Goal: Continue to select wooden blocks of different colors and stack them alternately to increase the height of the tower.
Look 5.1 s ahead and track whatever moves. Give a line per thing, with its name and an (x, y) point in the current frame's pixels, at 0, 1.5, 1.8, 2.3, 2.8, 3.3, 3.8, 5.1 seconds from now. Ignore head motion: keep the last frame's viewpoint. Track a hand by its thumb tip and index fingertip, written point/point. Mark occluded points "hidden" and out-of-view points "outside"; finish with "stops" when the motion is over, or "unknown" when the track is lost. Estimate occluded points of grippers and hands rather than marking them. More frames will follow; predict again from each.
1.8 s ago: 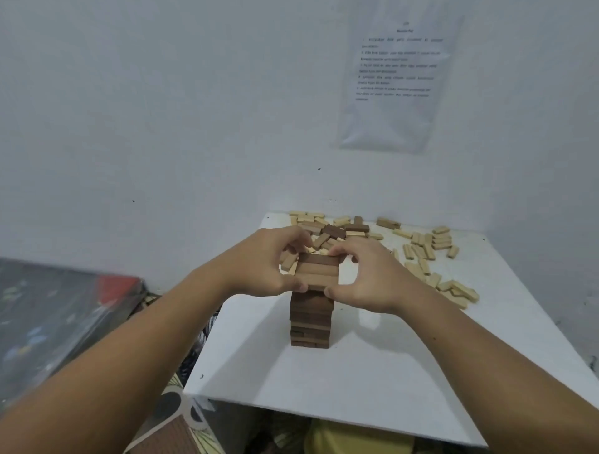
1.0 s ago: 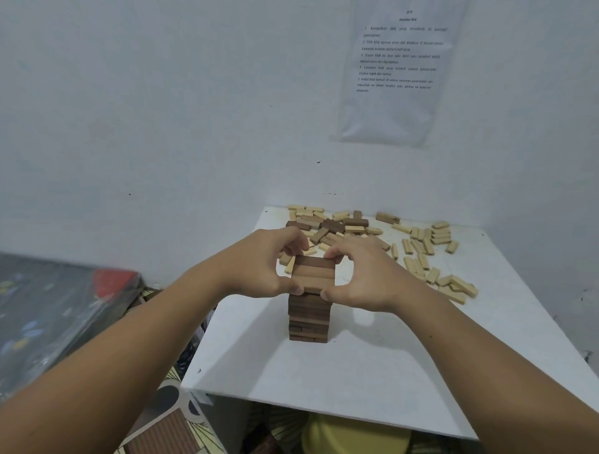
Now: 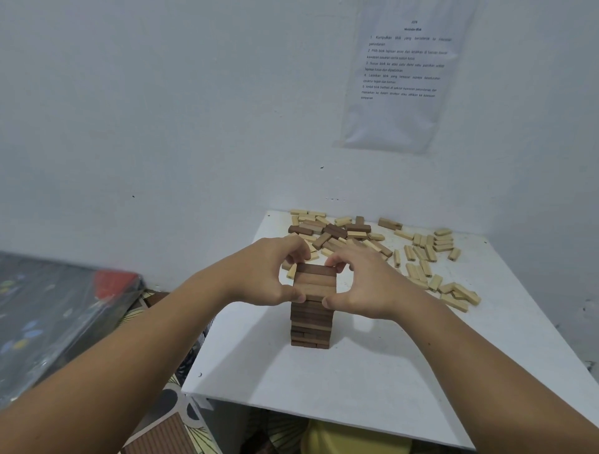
light reddish-brown wooden block: hidden hidden hidden hidden hidden hidden (387, 250) (419, 260)
left hand: (306, 297)/(309, 257) (307, 300)/(316, 253) (307, 301)/(319, 249) (307, 301)/(319, 253) (324, 280)/(324, 241) (404, 237)/(396, 218) (377, 252)/(361, 247) (404, 260)/(398, 229)
right hand: (322, 296)/(323, 263) (319, 306)/(324, 256) (318, 308)/(324, 268) (318, 307)/(326, 278) (391, 319)/(384, 266) (448, 280)/(431, 260) (398, 248)/(376, 243) (419, 251)/(416, 255)

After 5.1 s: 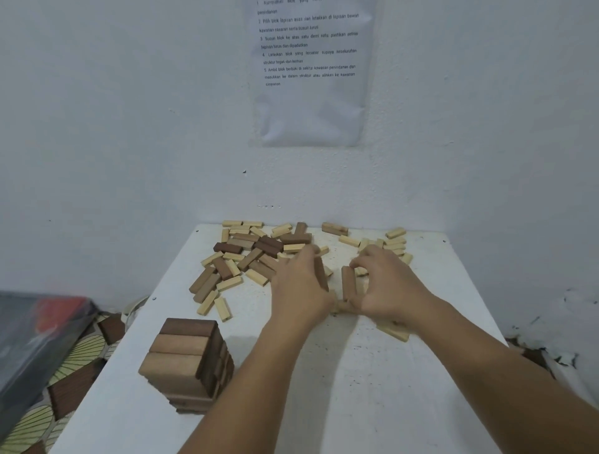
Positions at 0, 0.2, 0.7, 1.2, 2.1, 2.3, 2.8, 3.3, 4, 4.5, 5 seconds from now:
brown wooden block: (320, 273) (324, 340) (319, 378) (317, 350) (314, 339) (314, 351) (312, 434) (309, 440) (308, 447) outside outside
light reddish-brown wooden block: (349, 283) (352, 338) (336, 375) (333, 351) (329, 341) (330, 353) (332, 435) (328, 443) (327, 449) stops
dark brown wooden block: (297, 239) (297, 239) (297, 239) (297, 239) (331, 247) (360, 315) (349, 423) (347, 435) (345, 439) (324, 419) (327, 424)
left hand: (324, 288)/(320, 247) (320, 362)/(327, 306) (327, 398)/(326, 339) (330, 367)/(326, 311) (326, 357)/(322, 314) (328, 370)/(321, 324) outside/(322, 390) outside/(317, 386) outside/(303, 385) (283, 442)/(294, 402) outside/(297, 399)
right hand: (345, 273)/(349, 274) (349, 350)/(352, 323) (329, 403)/(335, 359) (328, 253)/(320, 244) (345, 259)/(334, 262) (371, 334)/(367, 330) (355, 453)/(346, 443) outside/(333, 396) outside/(336, 403) outside/(319, 412) outside/(359, 405)

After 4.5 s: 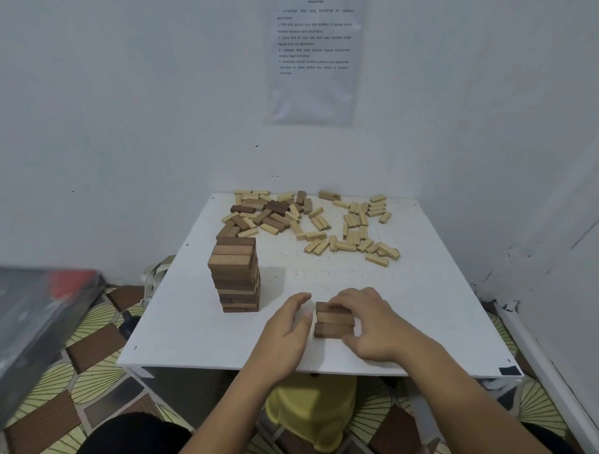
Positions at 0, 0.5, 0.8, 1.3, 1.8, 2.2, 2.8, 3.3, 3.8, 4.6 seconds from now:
brown wooden block: (333, 330) (334, 332) (334, 332) (334, 332) (334, 332) (336, 337) (256, 240) (245, 253) stops
light reddish-brown wooden block: (334, 318) (334, 319) (333, 319) (334, 319) (334, 320) (335, 325) (257, 228) (247, 243) stops
dark brown wooden block: (331, 307) (334, 308) (333, 308) (334, 308) (334, 309) (336, 315) (251, 218) (241, 234) stops
left hand: (308, 309)/(312, 291) (321, 338)/(312, 296) (322, 338)/(312, 298) (332, 339)/(322, 286) (334, 334)/(327, 305) (335, 348)/(325, 315) (240, 252)/(245, 205) (223, 261)/(233, 221) stops
right hand: (342, 336)/(328, 301) (330, 345)/(355, 298) (332, 345)/(353, 298) (343, 339)/(349, 286) (342, 332)/(341, 299) (342, 346)/(341, 307) (257, 248)/(259, 216) (238, 259)/(245, 229) stops

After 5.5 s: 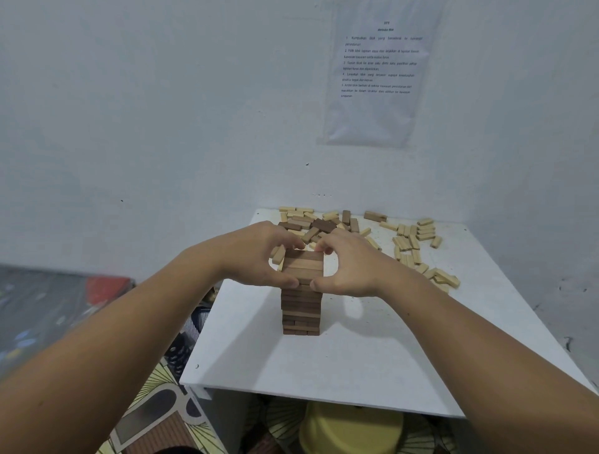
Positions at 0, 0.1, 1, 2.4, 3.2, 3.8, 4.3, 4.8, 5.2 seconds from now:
pair of brown wooden blocks: hidden hidden hidden hidden hidden (360, 223) (360, 224) (366, 228) (385, 229)
light brown wooden block: hidden hidden hidden hidden (374, 231) (382, 231) (378, 235) (378, 236) (399, 243)
left hand: (297, 279)/(304, 242) (297, 281)/(305, 241) (292, 285)/(306, 244) (358, 211)/(349, 212) (353, 228)/(352, 217) (363, 233)/(358, 212) (352, 236)/(358, 211) (370, 240)/(367, 211) (391, 240)/(385, 206)
right hand: (311, 282)/(315, 253) (310, 282)/(315, 253) (305, 288)/(312, 256) (386, 234)/(385, 219) (372, 231)/(369, 228) (386, 236)/(372, 216) (383, 239)/(374, 230) (383, 237)/(379, 235) (400, 254)/(397, 237)

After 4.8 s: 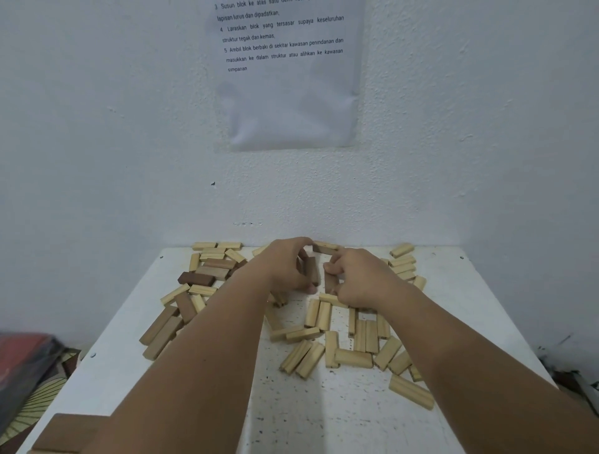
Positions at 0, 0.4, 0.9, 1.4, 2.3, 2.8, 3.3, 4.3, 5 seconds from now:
pair of brown wooden blocks: (311, 271) (329, 283) outside outside outside outside outside outside outside
light brown wooden block: (331, 280) (354, 302) outside outside outside outside outside outside outside
left hand: (315, 291)/(314, 243) (336, 306)/(328, 243) outside outside outside outside outside outside outside
right hand: (336, 285)/(332, 278) (353, 326)/(350, 291) outside outside outside outside outside outside outside

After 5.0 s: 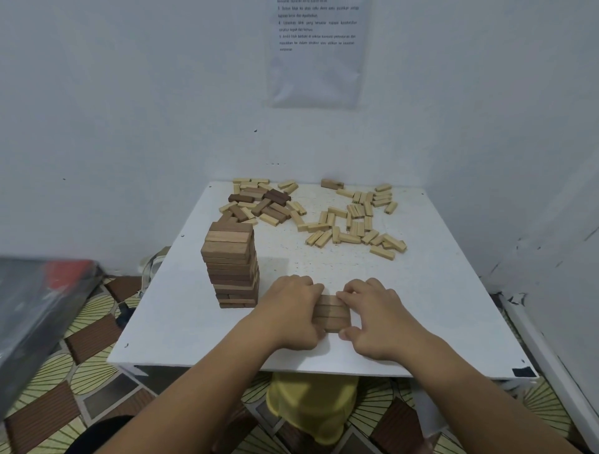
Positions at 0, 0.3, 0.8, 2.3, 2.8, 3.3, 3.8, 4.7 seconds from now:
pair of brown wooden blocks: (331, 318) (335, 319) (278, 215) (224, 234) stops
light brown wooden block: (331, 301) (336, 302) (278, 196) (229, 220) stops
left hand: (323, 328)/(317, 305) (327, 333)/(317, 306) (264, 234)/(273, 191) (211, 249)/(228, 213) (217, 255)/(235, 204) (218, 256)/(234, 206) (216, 220)/(220, 187) (191, 197)/(236, 210)
right hand: (336, 325)/(334, 290) (337, 332)/(334, 298) (295, 232)/(287, 203) (234, 247)/(238, 214) (223, 257)/(228, 203) (230, 257)/(226, 219) (224, 222)/(238, 198) (247, 202)/(236, 203)

